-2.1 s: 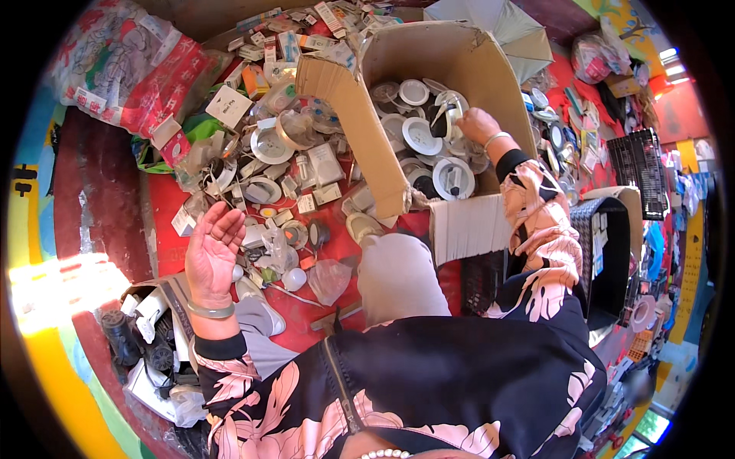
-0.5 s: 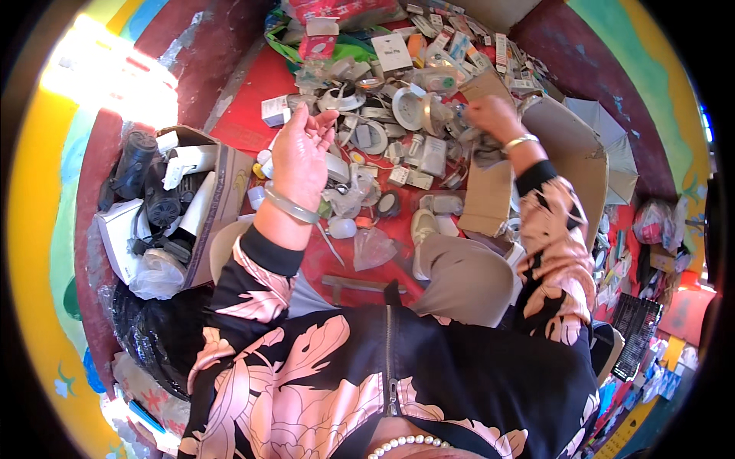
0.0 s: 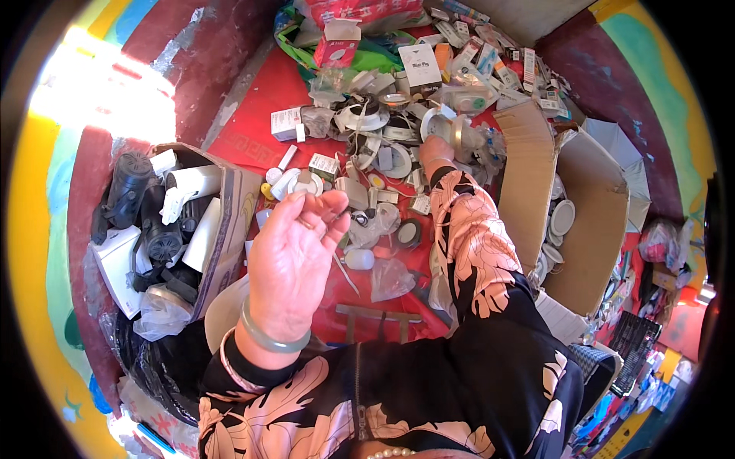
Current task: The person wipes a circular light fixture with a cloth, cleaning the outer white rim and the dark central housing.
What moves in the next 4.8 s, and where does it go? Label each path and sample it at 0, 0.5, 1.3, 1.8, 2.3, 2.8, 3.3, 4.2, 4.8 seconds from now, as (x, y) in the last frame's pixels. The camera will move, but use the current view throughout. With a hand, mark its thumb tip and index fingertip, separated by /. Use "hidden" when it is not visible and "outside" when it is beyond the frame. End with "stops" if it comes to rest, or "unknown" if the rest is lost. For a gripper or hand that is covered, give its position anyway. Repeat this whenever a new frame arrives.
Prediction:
white round downlight with black finned housing: (438, 124) (439, 124) (479, 182) (432, 175) (419, 158) (442, 193) (460, 240) (470, 228) (428, 184)
gray cleaning cloth: (486, 180) (454, 176) (469, 252) (495, 287) (524, 202) (522, 170) (519, 162) (543, 192) (547, 196)
left hand: (291, 198)/(309, 199) (331, 180)/(348, 187) (434, 189)/(433, 173) (395, 184)/(415, 152) (417, 203)/(362, 129) (420, 214)/(422, 147) (457, 254)/(454, 177) (441, 268)/(446, 160) (365, 222)/(402, 138)
right hand: (423, 143)/(427, 145) (454, 135)/(458, 136) (490, 207)/(497, 220) (532, 227)/(517, 220) (569, 198)/(563, 165) (529, 189)/(547, 147) (500, 206)/(534, 175) (532, 234)/(558, 199) (575, 187)/(584, 159)

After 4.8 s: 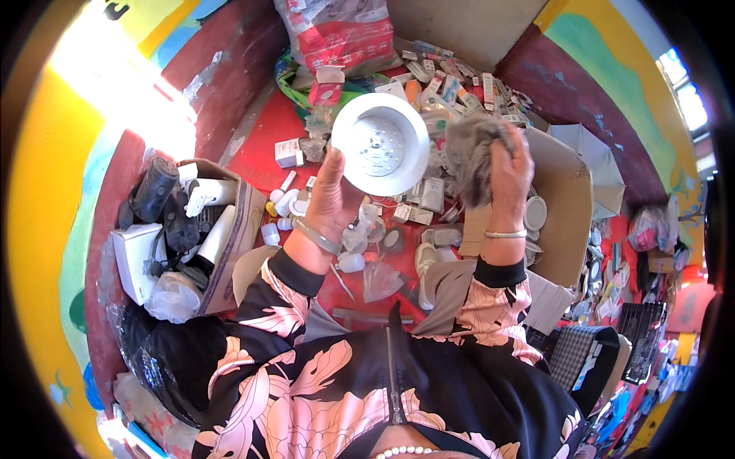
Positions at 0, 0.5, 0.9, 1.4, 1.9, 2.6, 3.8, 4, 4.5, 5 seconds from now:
white round downlight with black finned housing: (380, 143) (405, 138) (388, 142) (386, 157) (373, 149) (342, 124) (381, 168) (395, 184) (398, 155) (372, 157)
gray cleaning cloth: (473, 155) (369, 141) (394, 158) (406, 180) (442, 140) (423, 158) (408, 145) (407, 172) (391, 191) (463, 168)
left hand: (344, 151)/(367, 127) (321, 144)/(375, 137) (336, 138)/(386, 135) (362, 158)/(386, 143) (344, 144)/(362, 128) (307, 129)/(322, 103) (365, 146)/(380, 144) (381, 162)/(390, 156) (367, 149)/(386, 142) (334, 133)/(367, 130)
right hand: (492, 143)/(494, 123) (389, 188)/(360, 168) (413, 211)/(387, 208) (442, 210)/(415, 210) (452, 148)/(457, 118) (437, 173)/(428, 143) (411, 179)/(400, 160) (412, 177)/(404, 160) (403, 191)/(389, 183) (490, 160)/(479, 144)

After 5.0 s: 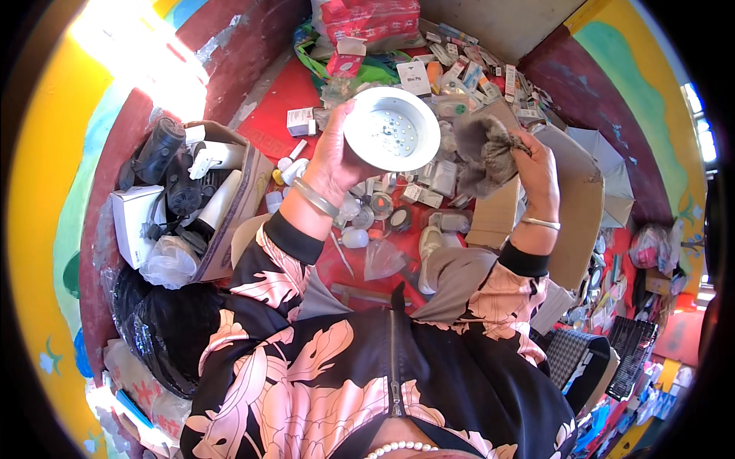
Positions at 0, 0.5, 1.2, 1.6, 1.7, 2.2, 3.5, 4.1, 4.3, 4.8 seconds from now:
white round downlight with black finned housing: (392, 130) (400, 143) (404, 134) (404, 120) (406, 125) (399, 129) (383, 116) (419, 135) (437, 135) (414, 149)
gray cleaning cloth: (483, 153) (447, 159) (404, 165) (391, 162) (397, 172) (416, 137) (406, 129) (434, 188) (455, 196) (445, 198)
left hand: (354, 100)/(388, 102) (371, 110)/(402, 115) (392, 130)/(397, 122) (385, 121)/(380, 104) (379, 117)/(385, 105) (383, 115)/(399, 104) (355, 104)/(372, 93) (363, 105)/(390, 141) (357, 102)/(376, 116) (348, 108)/(397, 112)
right hand: (512, 149)/(502, 130) (480, 124)/(485, 110) (416, 155)/(416, 133) (398, 159)/(401, 145) (406, 161)/(398, 147) (431, 141)/(425, 111) (399, 170)/(391, 148) (448, 151)/(445, 131) (484, 139)/(474, 124) (460, 139)/(445, 127)

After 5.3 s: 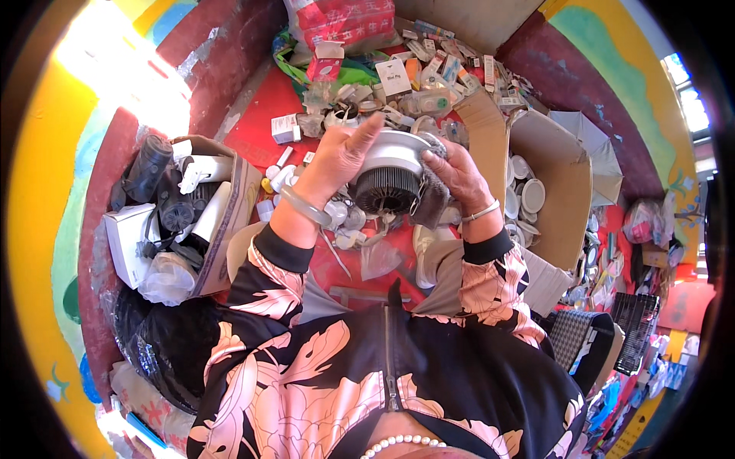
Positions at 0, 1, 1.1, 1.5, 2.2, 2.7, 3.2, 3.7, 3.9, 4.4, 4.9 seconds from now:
white round downlight with black finned housing: (388, 172) (382, 154) (377, 143) (379, 146) (381, 198) (414, 150) (436, 130) (408, 146) (406, 166) (408, 158) (384, 134)
gray cleaning cloth: (432, 195) (429, 182) (423, 182) (407, 193) (409, 187) (449, 180) (452, 195) (436, 193) (442, 190) (446, 183) (462, 125)
left hand: (377, 119)/(380, 152) (311, 97)/(370, 112) (309, 103)/(360, 103) (316, 102)/(357, 104) (380, 132)/(377, 144) (327, 95)/(349, 110) (378, 122)/(403, 122) (355, 110)/(374, 122) (372, 124)/(377, 144) (367, 118)/(391, 127) (333, 111)/(368, 104)
right hand: (421, 154)/(409, 142) (430, 153)/(416, 131) (427, 151)/(413, 130) (426, 151)/(411, 135) (390, 172)/(397, 161) (458, 127)/(445, 119) (483, 130)/(447, 120) (453, 138)/(434, 126) (448, 139)/(431, 128) (471, 131)/(446, 134) (493, 128)/(463, 115)

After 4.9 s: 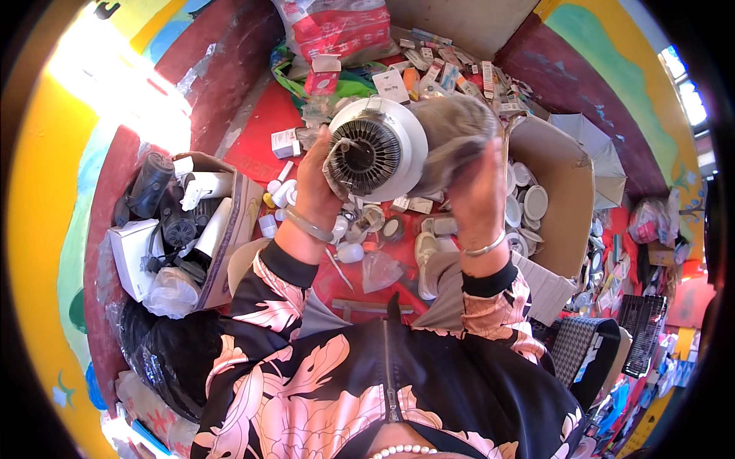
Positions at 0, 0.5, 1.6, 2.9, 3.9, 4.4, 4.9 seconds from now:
white round downlight with black finned housing: (374, 150) (393, 172) (384, 208) (388, 180) (382, 181) (383, 165) (385, 167)
gray cleaning cloth: (452, 138) (429, 138) (394, 169) (413, 203) (408, 157) (457, 178) (427, 170)
left hand: (323, 130)/(358, 121) (356, 135)/(387, 139) (380, 154)/(378, 176) (359, 135)/(371, 163) (353, 129)/(363, 162) (338, 118)/(375, 129) (366, 134)/(370, 151)
right hand: (483, 140)/(453, 127) (440, 152)/(437, 135) (406, 195)/(399, 188) (429, 154)/(425, 148) (407, 159)/(407, 143) (467, 145)/(468, 132) (430, 165)/(427, 157)

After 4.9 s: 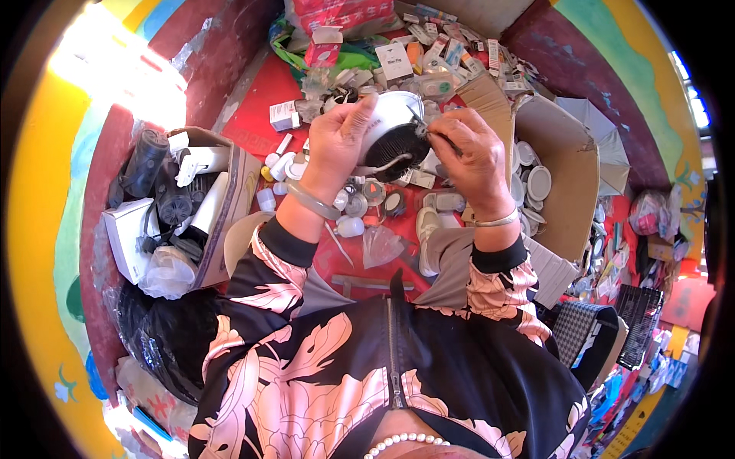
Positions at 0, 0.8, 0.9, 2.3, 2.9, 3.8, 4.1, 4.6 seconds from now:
white round downlight with black finned housing: (392, 135) (387, 130) (388, 129) (417, 179) (380, 128) (367, 84) (371, 87) (374, 90)
gray cleaning cloth: (436, 140) (478, 158) (477, 158) (446, 180) (401, 139) (396, 160) (401, 164) (408, 172)
left hand: (372, 100)/(375, 119) (348, 90)/(373, 108) (346, 88)/(373, 104) (416, 143)/(419, 159) (341, 109)/(369, 102) (350, 101)/(370, 103) (356, 103)/(372, 106) (364, 107)/(375, 111)
right hand: (440, 135)/(437, 126) (495, 111)/(493, 103) (490, 113)/(489, 104) (432, 145)/(416, 135) (403, 128)/(408, 124) (394, 113)/(391, 107) (396, 114)/(393, 111) (399, 117)/(395, 120)

